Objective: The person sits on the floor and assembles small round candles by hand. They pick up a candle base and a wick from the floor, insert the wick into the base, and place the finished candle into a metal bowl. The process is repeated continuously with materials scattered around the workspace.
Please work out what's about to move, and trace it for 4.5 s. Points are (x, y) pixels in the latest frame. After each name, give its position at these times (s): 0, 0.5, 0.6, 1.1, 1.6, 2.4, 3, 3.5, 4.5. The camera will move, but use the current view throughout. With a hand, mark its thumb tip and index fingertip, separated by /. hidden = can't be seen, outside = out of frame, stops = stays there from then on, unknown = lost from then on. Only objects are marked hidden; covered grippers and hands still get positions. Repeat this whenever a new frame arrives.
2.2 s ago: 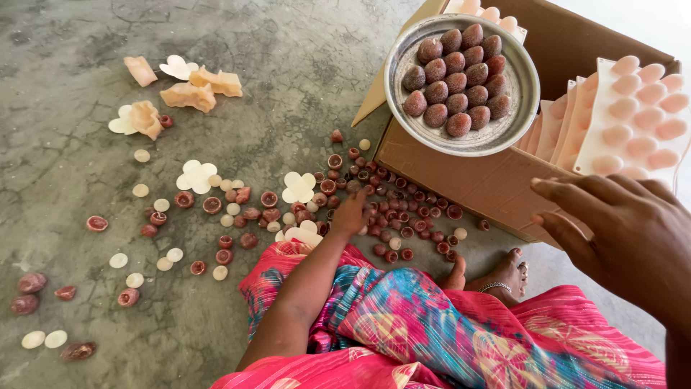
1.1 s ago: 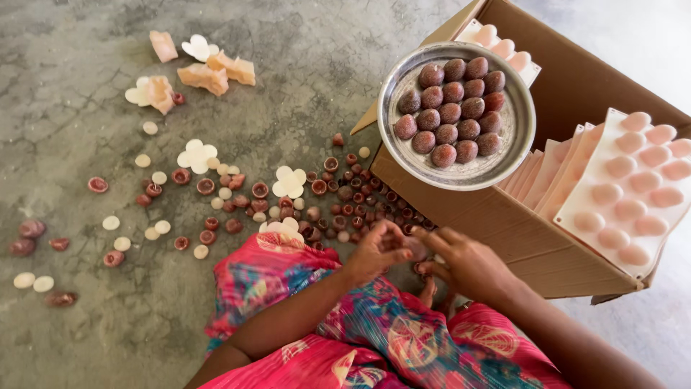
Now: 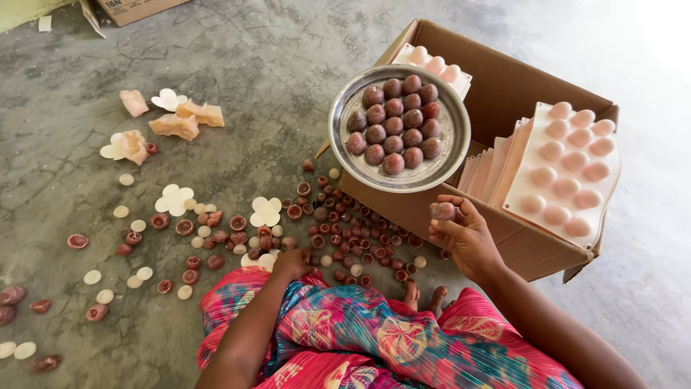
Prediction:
reddish egg-shaped candle: (443, 212) (460, 91) (454, 96) (446, 106) stops
reddish egg-shaped candle: hidden (356, 164) (368, 155) (384, 138) (402, 137) (448, 129) stops
reddish egg-shaped candle: hidden hidden hidden (398, 152) (389, 153) (371, 156) (398, 152) (431, 155) (430, 154)
left hand: (316, 270)/(306, 259) (362, 179)/(359, 153) (376, 170)/(374, 143) (395, 143)/(390, 135) (395, 128)/(392, 127) (382, 172)/(375, 144) (401, 169)/(400, 124) (401, 188)/(398, 167) (330, 244)/(331, 224)
right hand: (437, 220)/(440, 199) (453, 106)/(464, 79) (448, 109)/(454, 86) (441, 121)/(447, 95) (406, 151)/(403, 125) (448, 131)/(440, 111) (403, 169)/(403, 145) (430, 164)/(434, 146) (422, 186)/(419, 176)

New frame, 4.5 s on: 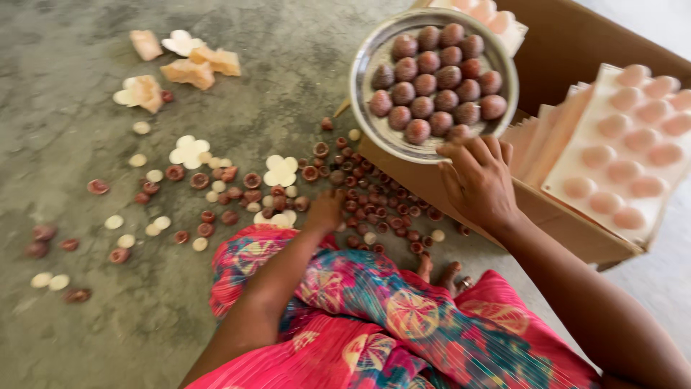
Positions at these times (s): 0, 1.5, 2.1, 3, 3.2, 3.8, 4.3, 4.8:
reddish egg-shaped candle: hidden hidden hidden hidden (430, 224) (441, 139) (433, 136) (435, 128)
reddish egg-shaped candle: hidden hidden hidden hidden hidden (368, 216) (369, 200) (400, 123)
left hand: (339, 214)/(342, 194) (259, 191)/(255, 171) (324, 193)/(320, 183) (316, 181)/(306, 169) (323, 187)/(308, 177) (361, 204)/(367, 208) (356, 195)/(370, 188) (410, 136)/(394, 118)
right hand: (444, 166)/(442, 155) (437, 216)/(431, 211) (409, 231)/(403, 208) (426, 228)/(422, 222) (430, 239)/(418, 222) (427, 156)/(443, 123) (422, 149)/(444, 133) (428, 155)/(437, 123)

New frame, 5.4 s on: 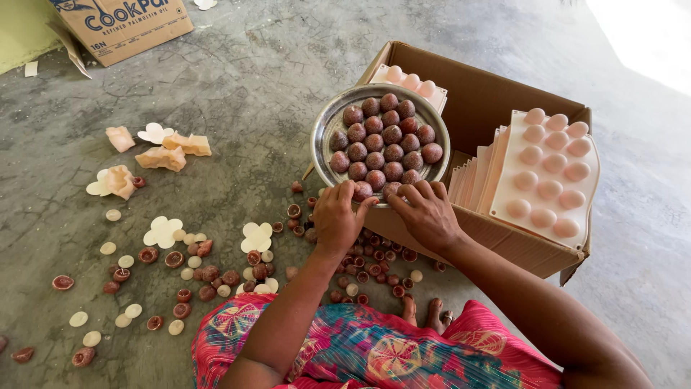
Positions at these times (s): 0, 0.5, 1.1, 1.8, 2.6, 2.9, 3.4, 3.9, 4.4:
reddish egg-shaped candle: hidden (329, 194) (334, 186) (341, 177) (345, 179) (344, 179) (341, 181) (343, 169) (343, 169)
left hand: (376, 200)/(354, 189) (341, 181)/(333, 180) (342, 186)/(338, 175) (346, 189)/(357, 164) (360, 198)/(350, 178) (364, 199)/(352, 181) (350, 198)/(342, 181) (316, 256)/(323, 237) (305, 245)/(303, 232)
right hand: (403, 211)/(389, 195) (406, 212)/(389, 194) (405, 212)/(390, 193) (407, 212)/(390, 191) (408, 215)/(395, 198) (406, 218)/(394, 199) (409, 220)/(394, 202) (431, 260)/(412, 234) (426, 253)/(416, 240)

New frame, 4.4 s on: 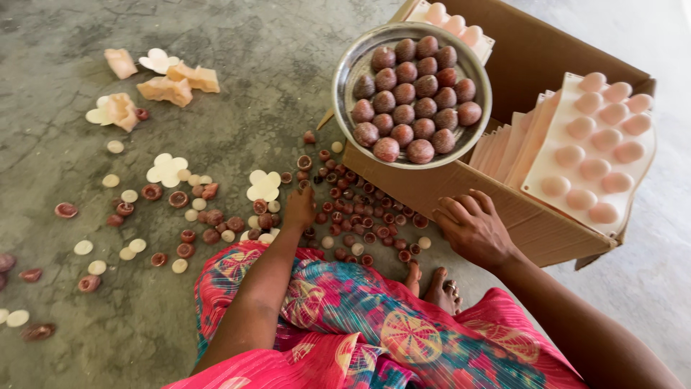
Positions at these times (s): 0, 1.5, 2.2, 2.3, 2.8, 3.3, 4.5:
reddish egg-shaped candle: hidden (404, 235) (391, 142) (390, 128) (380, 56) (370, 69) (370, 69)
reddish egg-shaped candle: hidden (382, 254) (351, 220) (353, 216) (360, 206) (367, 195) (348, 96)
left hand: (314, 203)/(313, 190) (381, 218)/(409, 232) (354, 199)/(359, 202) (358, 199)/(361, 198) (365, 200)/(369, 197) (360, 193)/(368, 172) (328, 181)/(338, 176)
right hand: (445, 227)/(436, 213) (406, 249)/(397, 221) (387, 167)/(374, 150) (384, 113)/(375, 100) (376, 67)/(383, 44) (368, 104)/(366, 88) (342, 108)/(355, 91)

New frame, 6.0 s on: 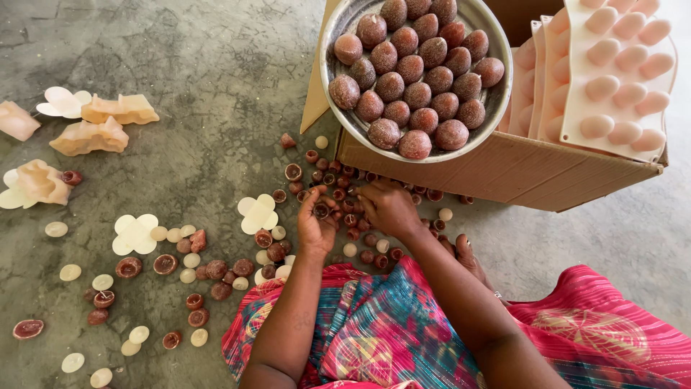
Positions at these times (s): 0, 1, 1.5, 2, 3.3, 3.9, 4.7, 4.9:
handful of reddish round candles: (321, 210) (289, 211) (274, 212) (290, 208) (387, 235) (402, 224) (438, 249) (463, 260)
left hand: (315, 191)/(322, 189) (353, 199)/(352, 192) (262, 200)/(258, 197) (278, 193)/(277, 191) (143, 278)/(123, 265) (215, 284)/(209, 286) (446, 253)/(431, 234) (475, 259)/(462, 231)
right hand: (361, 201)/(359, 192) (374, 220)/(370, 190) (278, 177)/(269, 149) (291, 212)/(295, 197) (375, 215)/(372, 206) (391, 204)/(388, 192) (448, 233)/(419, 243) (469, 240)/(441, 242)

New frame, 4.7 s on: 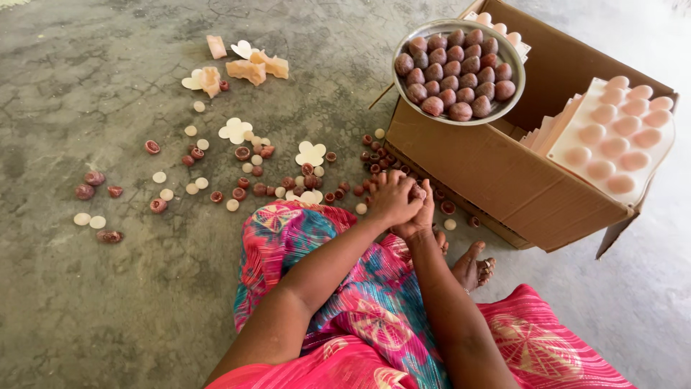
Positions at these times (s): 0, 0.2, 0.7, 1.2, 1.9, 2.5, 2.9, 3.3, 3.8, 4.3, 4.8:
handful of reddish round candles: (416, 192) (429, 201) (450, 210) (529, 210) (559, 196) (602, 166) (451, 197) (448, 189) (453, 176) (445, 167) (444, 170)
reddish egg-shaped candle: hidden hidden hidden hidden hidden hidden hidden (477, 174) (539, 98) (517, 70) (511, 61)
left hand: (421, 200)/(415, 182) (438, 205)/(435, 177) (303, 145)/(298, 136) (307, 243)/(304, 240) (310, 262)/(306, 258) (499, 160)/(511, 162) (455, 166)/(476, 167) (438, 166)/(459, 164) (442, 158)/(458, 158) (429, 147)/(451, 151) (426, 148)/(450, 155)
right hand: (426, 180)/(403, 176) (438, 187)/(417, 176) (485, 207)/(460, 192) (577, 216)/(542, 213) (603, 210)/(581, 185) (661, 177)/(622, 182) (441, 198)/(452, 177) (469, 191)/(472, 170) (528, 115)/(544, 94) (521, 80)/(521, 64) (510, 89)/(508, 84)

